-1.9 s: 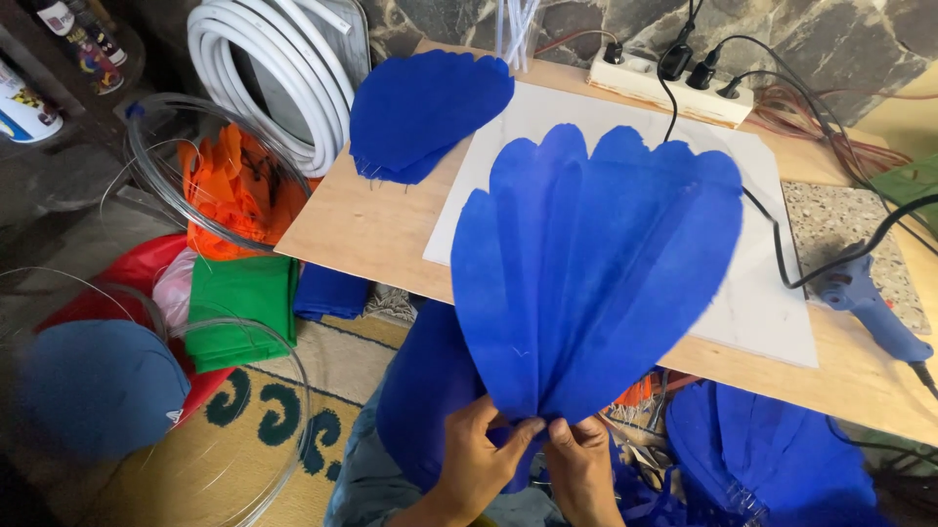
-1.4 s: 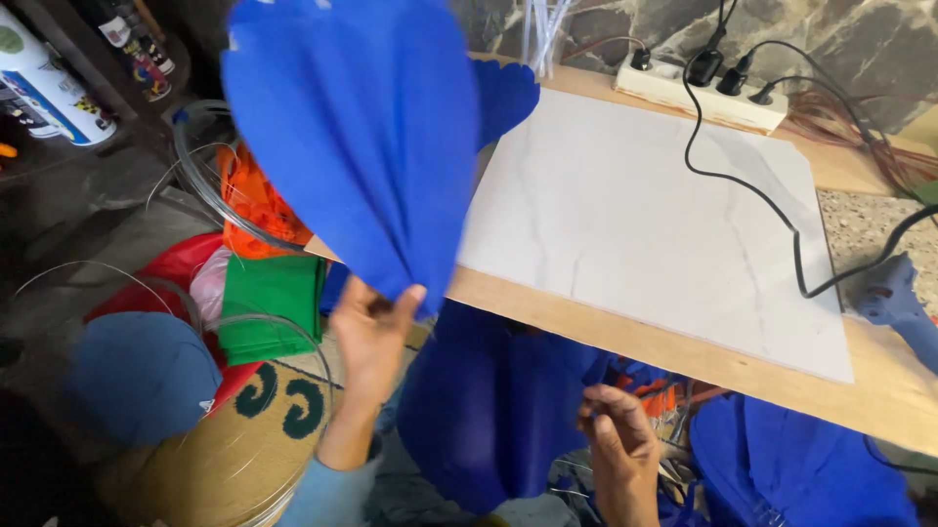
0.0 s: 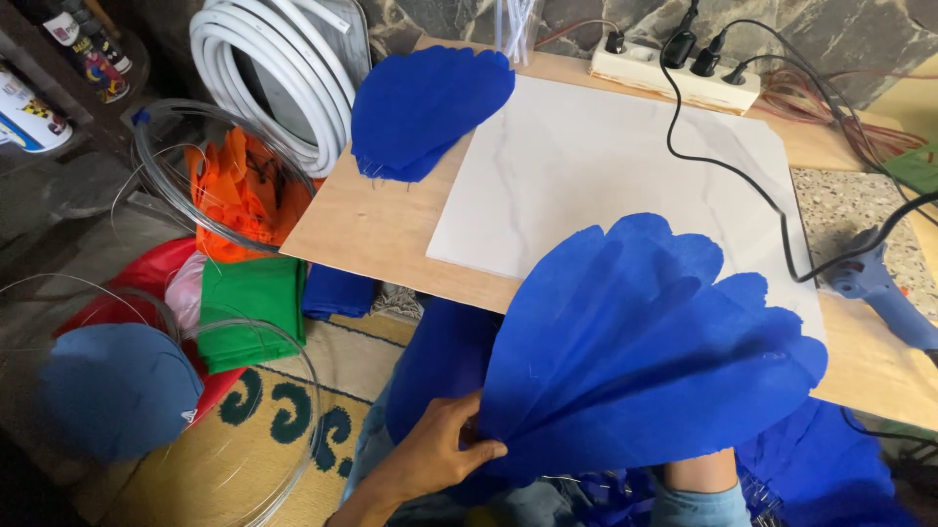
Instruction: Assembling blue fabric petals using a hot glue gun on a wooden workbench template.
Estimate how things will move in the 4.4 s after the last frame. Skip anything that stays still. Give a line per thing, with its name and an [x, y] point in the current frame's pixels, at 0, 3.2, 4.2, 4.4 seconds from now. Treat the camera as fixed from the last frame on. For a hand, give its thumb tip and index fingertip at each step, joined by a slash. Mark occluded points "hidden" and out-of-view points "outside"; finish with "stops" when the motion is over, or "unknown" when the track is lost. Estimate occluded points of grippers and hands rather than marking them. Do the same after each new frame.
pleated blue fabric petal with wire ribs: [645, 351] [428, 165] stops
flat blue scalloped fabric petal: [437, 366] [437, 366] [490, 404] [511, 407]

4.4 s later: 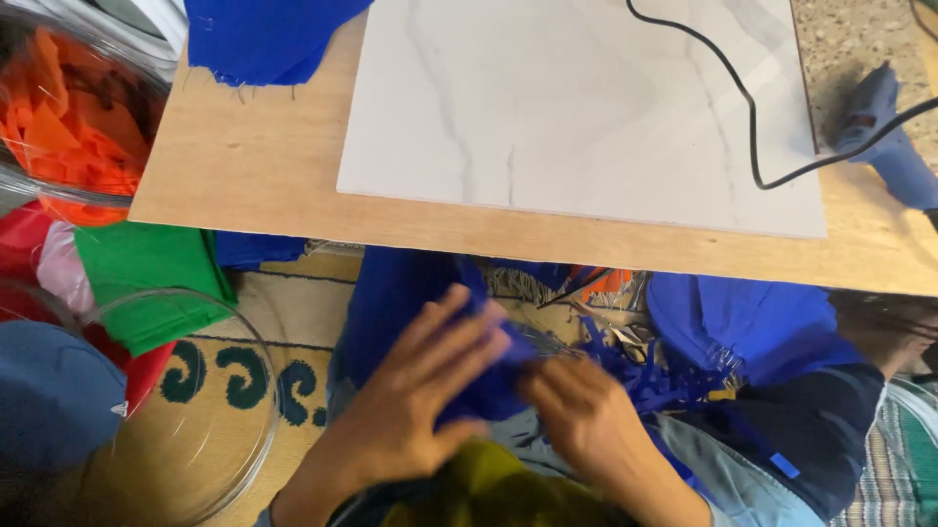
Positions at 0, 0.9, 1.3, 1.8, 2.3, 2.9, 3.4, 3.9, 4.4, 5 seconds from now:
flat blue scalloped fabric petal: [476, 359] [637, 28] [595, 129] [586, 104] [580, 111] stops
left hand: [487, 424]/[498, 336] outside [465, 186]/[487, 177] [497, 209]/[485, 139] [524, 238]/[525, 185] [605, 378]/[622, 335] [625, 425]/[628, 415] [370, 316]/[381, 321] [525, 454]/[516, 458] [169, 307]/[166, 318]
right hand: [538, 390]/[527, 396] outside [753, 178]/[727, 175] [758, 175]/[725, 146] [651, 437]/[634, 397] [845, 406]/[679, 332] [704, 450]/[604, 353] [779, 426]/[781, 401] [574, 505]/[586, 394] [778, 463]/[766, 468]

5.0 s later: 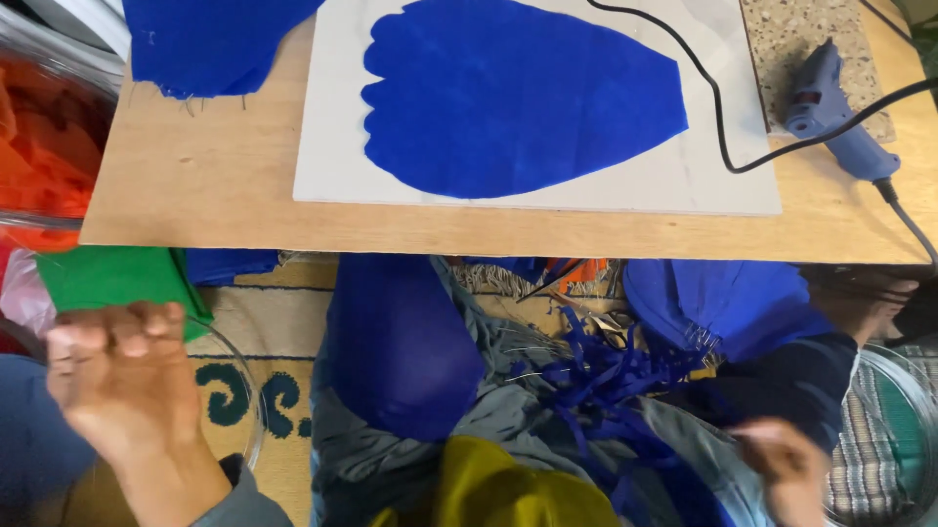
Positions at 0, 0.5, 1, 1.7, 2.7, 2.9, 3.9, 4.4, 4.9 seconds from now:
left hand: [114, 327]/[109, 339] [457, 358]/[551, 348] [469, 361]/[512, 339] [551, 356]/[551, 320] [415, 271]/[417, 279] [479, 290]/[482, 297] [513, 320]/[507, 321] [531, 361]/[530, 348] [514, 350]/[517, 343]
right hand: [751, 432]/[740, 438] [612, 382]/[578, 329] [625, 351]/[624, 350] [683, 321]/[580, 289] [703, 360]/[705, 339] [721, 359]/[719, 347] [584, 384]/[580, 365] [563, 349]/[561, 349] [587, 352]/[585, 353]

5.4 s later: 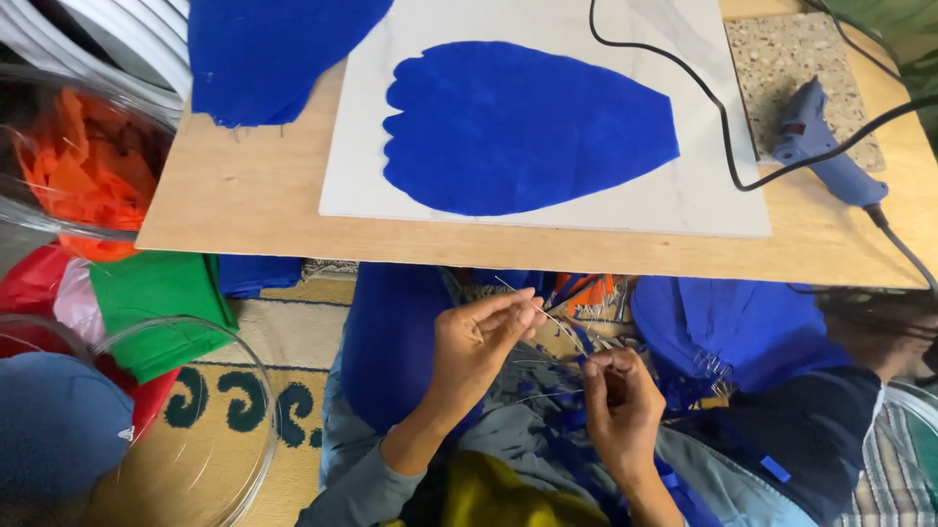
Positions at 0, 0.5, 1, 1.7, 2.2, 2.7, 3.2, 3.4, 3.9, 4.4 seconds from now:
thin silver wire piece: [545, 313] [534, 321] [539, 306] [535, 313] [541, 307] [541, 307] [529, 303] [525, 301] [526, 302] [517, 283]
left hand: [533, 316]/[537, 293] [520, 306]/[520, 283] [546, 319]/[539, 307] [525, 304]/[523, 288] [565, 338]/[556, 328] [561, 335]/[557, 324] [545, 322]/[548, 321] [540, 318]/[545, 319] [540, 319]/[543, 318] [556, 328]/[553, 327]
right hand: [591, 366]/[588, 371] [577, 378]/[570, 361] [582, 383]/[577, 360] [571, 381]/[567, 357] [575, 373]/[576, 354] [573, 367]/[571, 366] [579, 369]/[580, 375] [575, 369]/[575, 378] [571, 365]/[577, 386] [579, 371]/[577, 359]

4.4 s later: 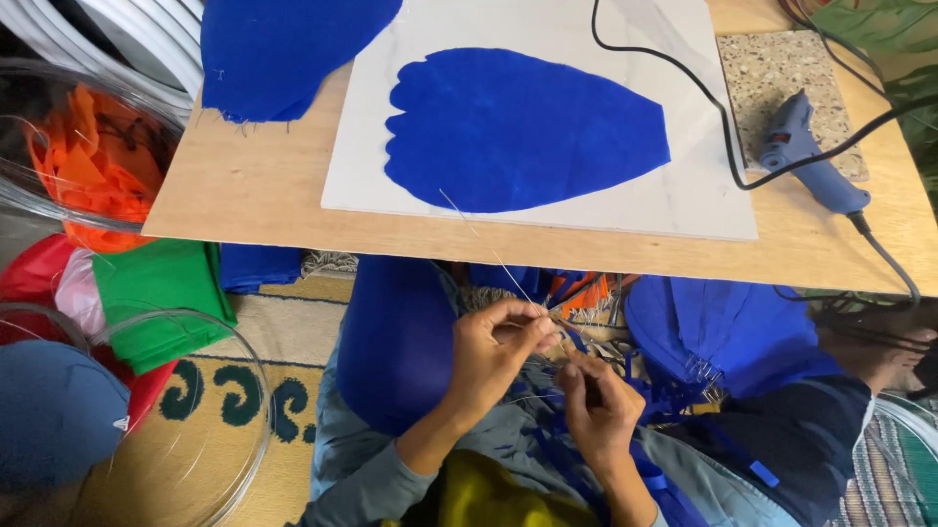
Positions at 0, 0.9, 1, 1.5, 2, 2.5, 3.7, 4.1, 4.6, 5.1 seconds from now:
thin silver wire piece: [513, 278] [504, 263] [486, 252] [500, 250] [502, 256] [502, 253] [484, 247] [483, 244] [485, 246] [521, 278]
left hand: [549, 322]/[546, 321] [541, 307]/[539, 306] [525, 295]/[525, 293] [551, 321]/[546, 316] [554, 320]/[549, 319] [551, 314]/[546, 314] [531, 304]/[529, 303] [528, 300]/[525, 298] [533, 304]/[532, 301] [553, 314]/[551, 310]

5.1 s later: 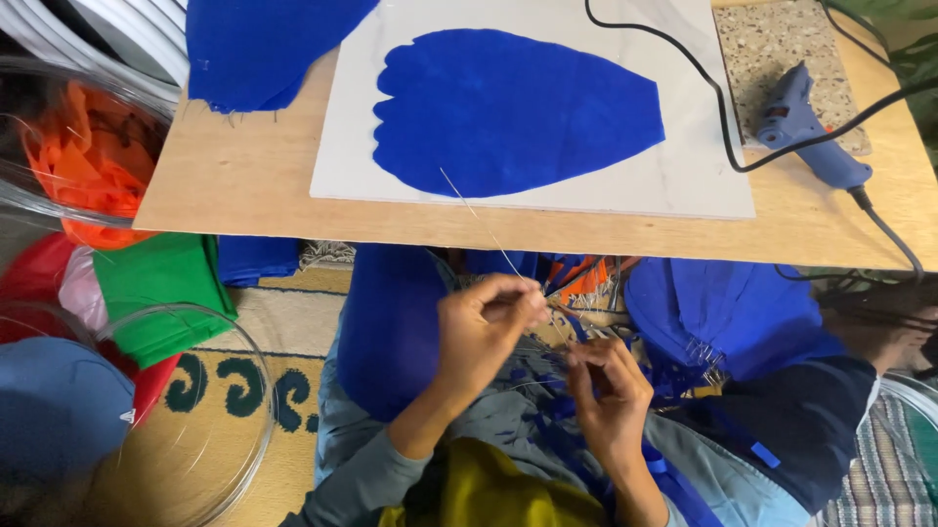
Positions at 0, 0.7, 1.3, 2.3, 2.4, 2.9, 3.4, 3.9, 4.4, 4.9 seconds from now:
thin silver wire piece: [510, 263] [484, 274] [478, 289] [501, 266] [502, 260] [507, 265] [503, 266] [576, 215] [603, 80] [553, 75]
left hand: [541, 298]/[540, 295] [435, 233]/[438, 222] [430, 232]/[433, 224] [529, 301]/[527, 291] [540, 309]/[534, 295] [542, 310]/[535, 302] [527, 297]/[524, 290] [513, 138]/[486, 106] [487, 119]/[498, 83] [515, 72]/[508, 47]
right hand: [571, 356]/[564, 354] [564, 361]/[559, 343] [560, 372]/[551, 351] [570, 367]/[563, 346] [571, 366]/[565, 345] [569, 368]/[564, 346] [566, 367]/[560, 345] [665, 316]/[660, 297] [687, 194]/[667, 161] [621, 150]/[598, 113]

